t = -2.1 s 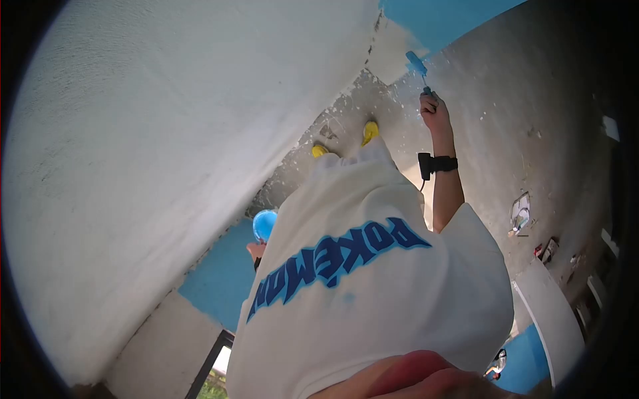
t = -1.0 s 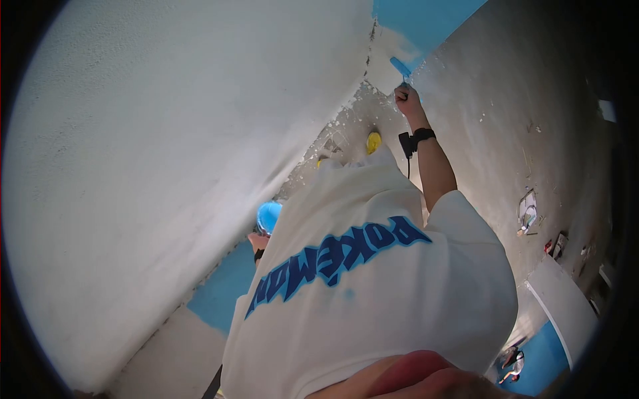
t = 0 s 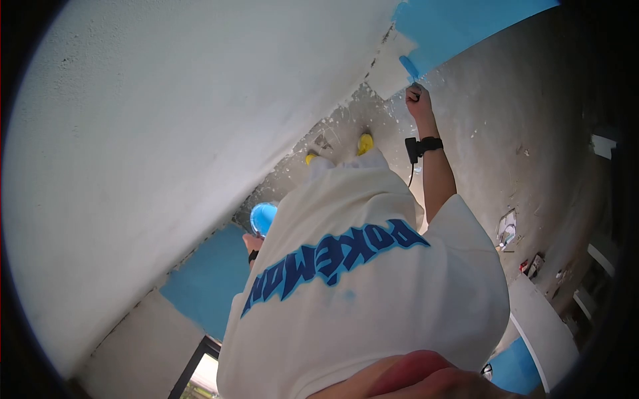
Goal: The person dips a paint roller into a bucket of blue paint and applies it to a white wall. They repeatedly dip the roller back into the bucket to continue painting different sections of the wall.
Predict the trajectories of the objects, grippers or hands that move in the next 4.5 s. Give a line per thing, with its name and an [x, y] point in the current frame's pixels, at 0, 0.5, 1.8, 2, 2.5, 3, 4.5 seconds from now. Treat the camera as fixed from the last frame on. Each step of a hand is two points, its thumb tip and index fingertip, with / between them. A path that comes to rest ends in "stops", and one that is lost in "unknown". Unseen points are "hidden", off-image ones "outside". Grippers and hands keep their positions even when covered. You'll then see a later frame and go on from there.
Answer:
small blue paint roller: [412, 73] [420, 58] [416, 51] [408, 49] [424, 64] [393, 76] [384, 148]
bucket of blue paint: [264, 218] [266, 221] [258, 220] [259, 218] [260, 217] [267, 210] [370, 154]
left hand: [257, 234]/[255, 238] [249, 231]/[253, 231] [240, 231]/[244, 231] [243, 231]/[249, 230] [242, 228]/[246, 227] [250, 220]/[253, 227] [362, 132]/[369, 142]
right hand: [416, 83]/[420, 87] [434, 76]/[437, 80] [425, 68]/[428, 74] [411, 61]/[414, 66] [422, 82]/[425, 87] [393, 85]/[396, 89] [398, 150]/[412, 160]

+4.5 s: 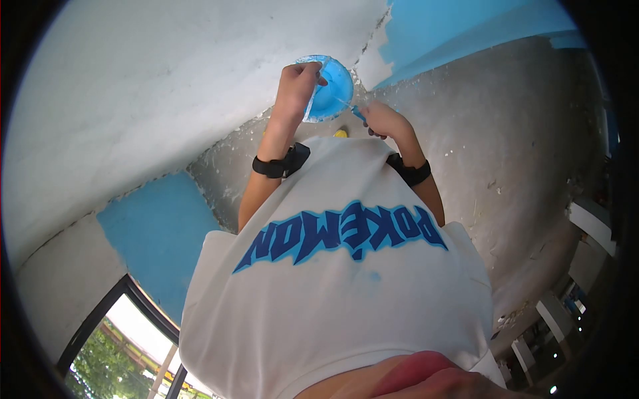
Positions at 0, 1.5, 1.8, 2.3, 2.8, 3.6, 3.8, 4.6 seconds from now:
small blue paint roller: [344, 104] [363, 96] [365, 88] [376, 70] [384, 69] [367, 85] [375, 78] [366, 81]
bucket of blue paint: [323, 89] [318, 64] [312, 62] [304, 59] stops
left hand: [320, 64]/[325, 78] [315, 23]/[321, 38] [309, 20]/[316, 33] [299, 16]/[307, 29] [299, 19]/[306, 34] [303, 15]/[310, 31] [302, 18]/[308, 34] [299, 19]/[302, 36]
right hand: [359, 109]/[371, 125] [383, 141]/[391, 143] [385, 139]/[394, 144] [389, 134]/[398, 142] [394, 136]/[403, 142] [386, 135]/[392, 139] [388, 135]/[394, 139] [384, 138]/[389, 142]

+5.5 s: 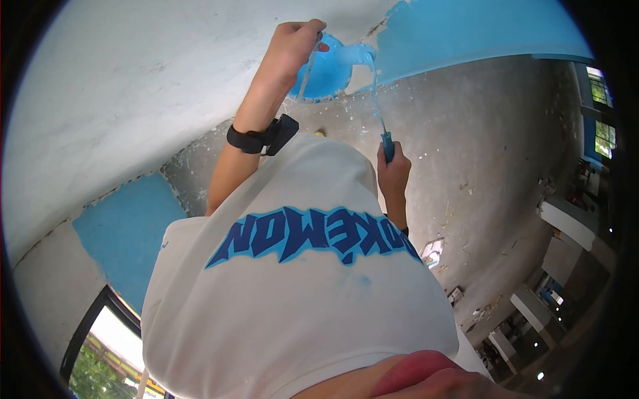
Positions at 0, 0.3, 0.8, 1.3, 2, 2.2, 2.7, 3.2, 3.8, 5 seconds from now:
small blue paint roller: [374, 90] [375, 92] [370, 95] [379, 94] [374, 95] [371, 97] [361, 100] [367, 103] [357, 105] [355, 101]
bucket of blue paint: [321, 68] [321, 70] [322, 73] [326, 69] [321, 69] [320, 69] [314, 71] [313, 75] stops
left hand: [323, 24]/[324, 42] [326, 26]/[326, 43] [325, 28]/[326, 46] [328, 27]/[329, 45] [327, 29]/[331, 44] [327, 28]/[330, 43] [320, 31]/[326, 45] [319, 36]/[321, 53] [317, 40]/[320, 57] [312, 40]/[315, 57]
right hand: [383, 145]/[389, 151] [383, 148]/[388, 152] [380, 151]/[385, 157] [379, 148]/[384, 154] [372, 151]/[378, 157] [368, 153]/[375, 157] [364, 157]/[370, 162] [363, 159]/[370, 164] [361, 162]/[368, 167] [359, 157]/[366, 162]

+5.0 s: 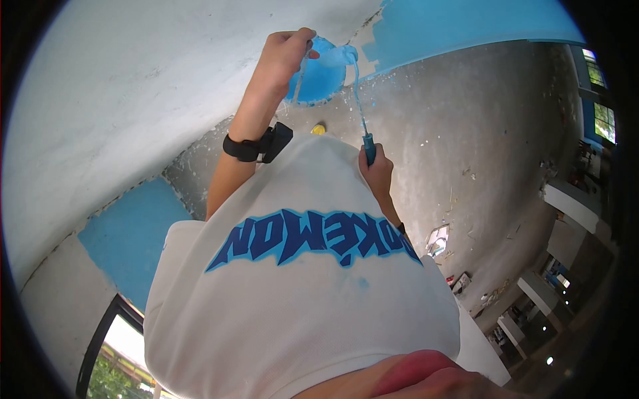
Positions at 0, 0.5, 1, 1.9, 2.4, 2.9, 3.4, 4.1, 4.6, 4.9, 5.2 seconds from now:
small blue paint roller: [356, 92] [350, 91] [346, 93] [349, 94] [353, 93] [349, 95] [352, 91] [349, 88] [407, 54] [397, 40] [399, 41]
bucket of blue paint: [315, 72] [309, 70] [305, 69] [306, 68] [309, 68] [316, 69] [312, 68] [307, 65] [301, 68] [293, 69] [273, 74]
left hand: [312, 33]/[316, 50] [305, 30]/[311, 46] [301, 29]/[306, 44] [301, 28]/[301, 48] [304, 29]/[300, 50] [310, 31]/[302, 50] [303, 32]/[298, 50] [299, 32]/[295, 49] [292, 44]/[296, 57] [280, 46]/[280, 59] [252, 59]/[257, 71]
right hand: [364, 148]/[371, 153] [362, 146]/[369, 149] [362, 147]/[368, 151] [365, 153]/[372, 155] [364, 151]/[372, 153] [364, 155]/[372, 154] [362, 152]/[371, 152] [362, 145]/[369, 150] [408, 74]/[414, 82] [407, 61]/[412, 64] [414, 59]/[419, 62]

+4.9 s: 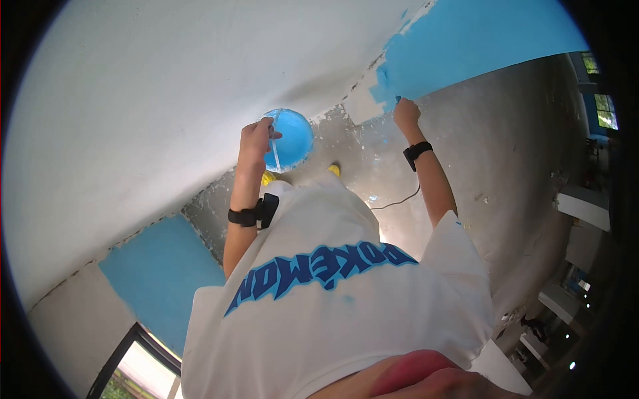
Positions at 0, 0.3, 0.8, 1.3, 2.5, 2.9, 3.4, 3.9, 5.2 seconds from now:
small blue paint roller: [387, 85] [390, 85] [397, 83] [381, 84] [410, 88] [403, 101] [386, 123] [364, 132] [358, 139]
bucket of blue paint: [284, 140] [269, 142] [256, 145] [247, 153] [278, 164] [288, 169] [307, 159] [318, 155] [320, 152]
left hand: [271, 119]/[272, 132] [250, 129]/[255, 140] [227, 138]/[231, 147] [216, 148]/[218, 158] [274, 161]/[272, 168] [293, 168]/[290, 174] [317, 159]/[311, 160] [327, 151]/[322, 152] [334, 149]/[332, 146]
right hand: [399, 105]/[404, 106] [406, 101]/[411, 104] [391, 101]/[389, 111] [386, 87]/[389, 90] [410, 119]/[404, 128] [384, 150]/[381, 158] [359, 151]/[361, 153] [350, 152]/[351, 153] [347, 157]/[343, 158]

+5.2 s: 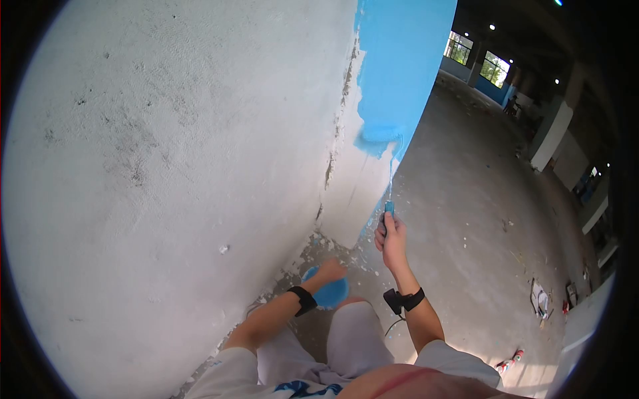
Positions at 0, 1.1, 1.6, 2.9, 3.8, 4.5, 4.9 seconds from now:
small blue paint roller: [392, 158] [375, 127] [379, 162] [386, 202] [394, 65] [359, 176] [410, 95]
left hand: [346, 267]/[338, 269] [340, 270]/[330, 274] [341, 268]/[333, 273] [338, 267]/[337, 268] [336, 249]/[331, 252] [325, 235]/[320, 243] [334, 244]/[327, 240]
right hand: [391, 211]/[385, 223] [369, 176]/[365, 186] [379, 211]/[375, 222] [376, 243]/[371, 252] [379, 108]/[376, 119] [361, 219]/[360, 229] [415, 151]/[413, 166]

